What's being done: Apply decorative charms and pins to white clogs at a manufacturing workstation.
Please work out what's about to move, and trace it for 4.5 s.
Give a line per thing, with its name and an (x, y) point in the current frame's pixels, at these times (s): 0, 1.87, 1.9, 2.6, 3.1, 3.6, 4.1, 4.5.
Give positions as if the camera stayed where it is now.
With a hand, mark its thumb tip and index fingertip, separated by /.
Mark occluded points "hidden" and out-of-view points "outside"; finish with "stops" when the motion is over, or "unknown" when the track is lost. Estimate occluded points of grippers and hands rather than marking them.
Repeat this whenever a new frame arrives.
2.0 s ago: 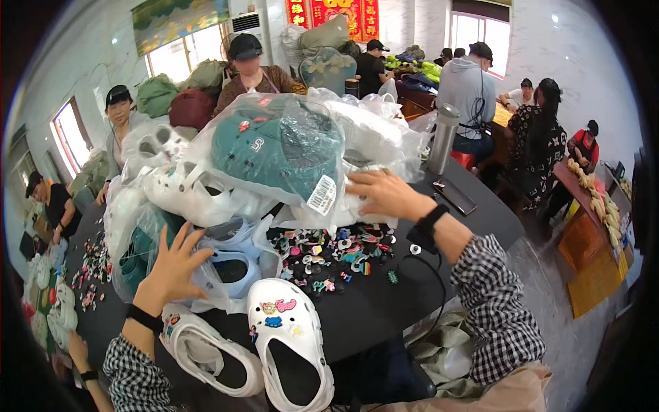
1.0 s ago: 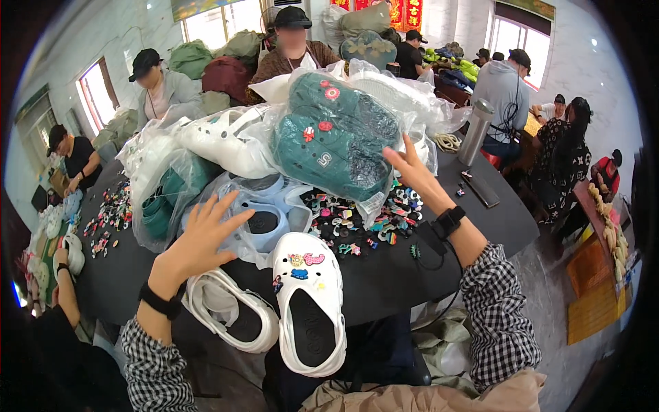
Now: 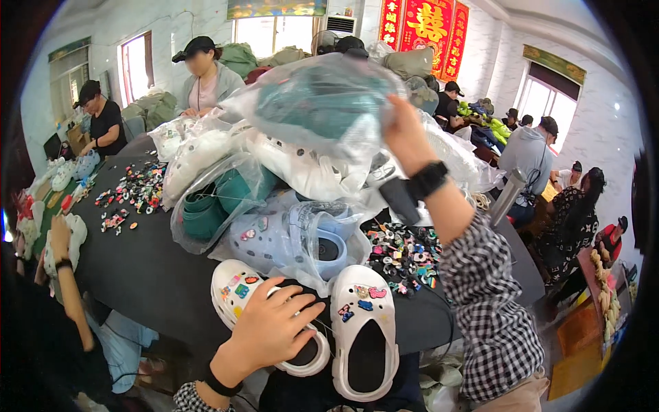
bagged pair of teal clogs: (317, 106) (250, 135) stops
white clog with round and flower charms: (364, 330) (350, 323) (352, 325) (362, 340) (361, 338) (368, 333) stops
left hand: (310, 333)/(322, 308) (364, 397)/(372, 382) (362, 397)/(369, 384) outside/(358, 387) (354, 373)/(360, 343) (369, 364)/(370, 343) (375, 356)/(376, 340) (366, 358)/(368, 338)
right hand: (383, 107)/(384, 96) (462, 358)/(459, 339) (441, 367)/(438, 344) (368, 374)/(395, 337) (375, 377)/(395, 342) (379, 376)/(401, 343) (402, 345)/(396, 335) (391, 332)/(375, 326)

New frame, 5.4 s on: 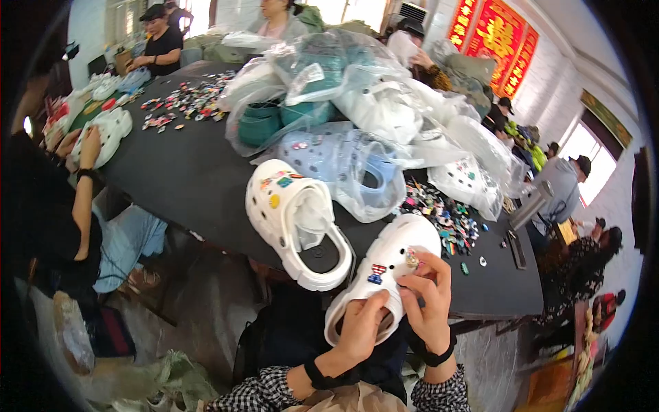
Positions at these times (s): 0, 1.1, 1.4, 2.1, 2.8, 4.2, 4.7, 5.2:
stars-and-stripes trophy charm: (377, 274) (374, 268) (383, 269) (393, 263) hidden hidden hidden hidden
pink charm: (421, 260) (421, 260) (421, 260) (421, 260) (421, 260) (424, 254) (448, 233) hidden
left hand: (380, 290)/(390, 289) (382, 292)/(388, 282) (380, 286)/(387, 278) (382, 274)/(387, 259) (378, 268)/(387, 253) (383, 265)/(390, 252) (377, 258)/(387, 247) (373, 253)/(393, 245)
right hand: (401, 290)/(402, 279) (378, 271)/(374, 254) (377, 278)/(377, 264) (383, 266)/(395, 257) (446, 205)/(448, 198) (411, 255)/(417, 255) (445, 225)/(444, 222) (396, 289)/(414, 246)

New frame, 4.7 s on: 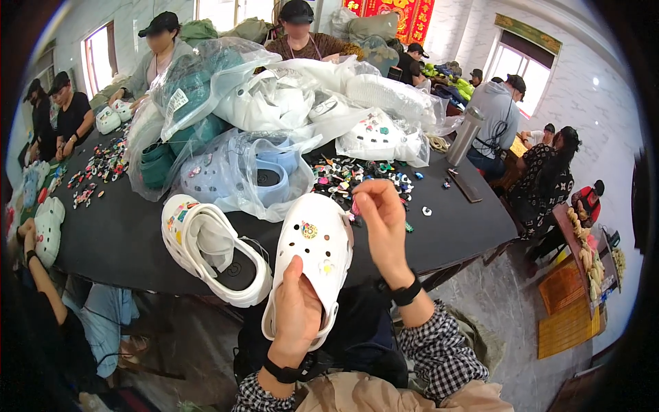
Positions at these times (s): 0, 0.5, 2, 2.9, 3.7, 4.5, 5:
white clog with round and flower charms: (311, 266) (306, 264) (308, 256) (310, 256) (313, 247) (315, 234) (315, 234)
white clog with popsicle charm: (214, 249) (214, 249) (192, 260) (193, 262) (194, 260) (210, 264) (246, 260)
left hand: (296, 255)/(309, 239) (289, 253)/(312, 235) (197, 275)/(176, 245) (171, 268)/(177, 238) (177, 271)/(187, 241) (234, 314)/(218, 288) (276, 313)/(260, 284)
right hand: (359, 196)/(357, 192) (329, 279)/(329, 231) (328, 242)/(321, 220) (330, 246)/(322, 223) (329, 230)/(322, 206) (243, 256)/(224, 235) (269, 277)/(262, 262)

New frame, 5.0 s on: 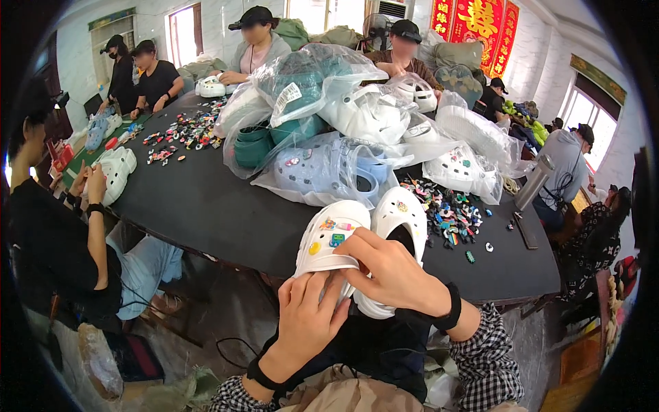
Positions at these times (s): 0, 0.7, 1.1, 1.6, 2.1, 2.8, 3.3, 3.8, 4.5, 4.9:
white clog with popsicle charm: (327, 252) (327, 263) (326, 262) (329, 262) (326, 264) (329, 266) (329, 263) (328, 260) (327, 257) (312, 253)
green square charm: (337, 240) (337, 240) (337, 240) (337, 240) (337, 240) (331, 281) hidden hidden hidden hidden
red basketball charm: (353, 250) (353, 250) (353, 250) (353, 250) (353, 250) (347, 257) (343, 261) (350, 266) (354, 265) (362, 265)
left hand: (340, 306)/(336, 276) (350, 329)/(327, 285) (290, 300)/(291, 251) (289, 303)/(292, 257) (326, 302)/(310, 268) (332, 304)/(310, 267) unknown
right hand: (350, 270)/(348, 255) (344, 283)/(348, 263) (344, 294)/(345, 272) (344, 300)/(334, 271) (339, 325)/(336, 291) (351, 290)/(344, 281) (363, 273)/(342, 251) (353, 289)/(344, 275) (346, 288)/(345, 279) (357, 280)/(351, 274)

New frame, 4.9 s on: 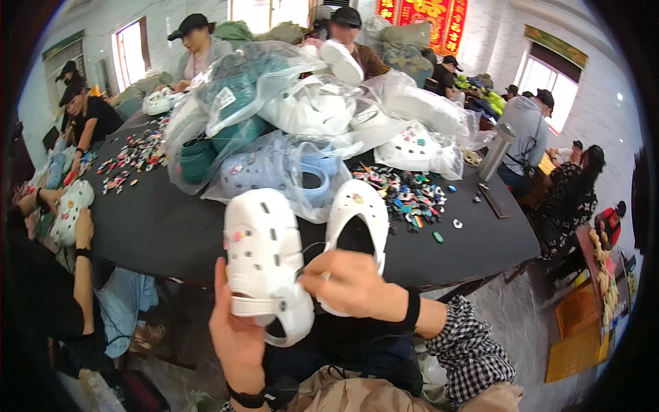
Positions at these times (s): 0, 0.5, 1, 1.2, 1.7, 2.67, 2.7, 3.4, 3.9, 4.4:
white clog with popsicle charm: (264, 263) (289, 263) (286, 266) (282, 267) (285, 258) (271, 233) (271, 235) (255, 245) (247, 248) (248, 246)
left hand: (226, 290)/(222, 262) (284, 298)/(242, 263) (288, 300)/(242, 267) (286, 296)/(245, 263) (277, 287)/(237, 255) (322, 300)/(311, 261) (321, 305)/(307, 265) (292, 314)/(262, 270) (247, 298)/(198, 265) (244, 297)/(205, 257)
right hand: (312, 284)/(303, 280) (405, 183)/(395, 164) (277, 283)/(263, 270) (278, 289)/(267, 282) (408, 184)/(395, 178) (364, 202)/(355, 185) (360, 207)/(351, 188) (398, 180)/(396, 174) (354, 190)/(343, 174) (386, 181)/(386, 181)

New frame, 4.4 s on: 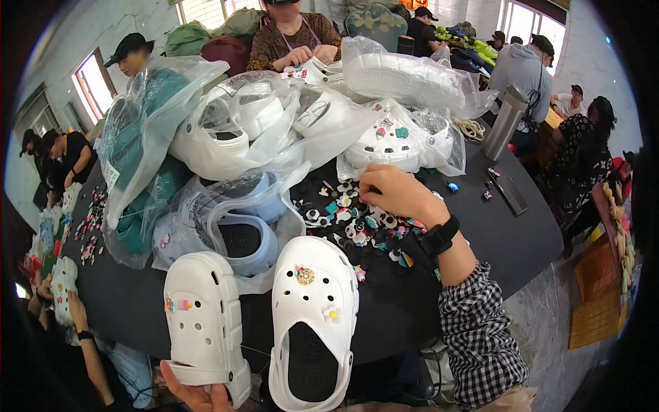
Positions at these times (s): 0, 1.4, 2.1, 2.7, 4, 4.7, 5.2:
white clog with popsicle charm: (204, 328) (230, 327) (230, 331) (227, 334) (229, 332) (209, 327) (208, 327)
black and white penguin charm: hidden (252, 266) (226, 326) (239, 323) (189, 333) stops
left hand: (214, 381)/(162, 355) (281, 383)/(249, 361) (285, 383)/(270, 356) (285, 382)/(279, 363) (277, 388)/(273, 371) (219, 391)/(181, 373) (229, 396)/(189, 380)
right hand: (367, 195)/(367, 194) (265, 269)/(252, 261) (242, 323)/(232, 314) (254, 308)/(223, 287) (276, 233)/(249, 196) (349, 194)/(343, 190) (359, 191)/(358, 189)

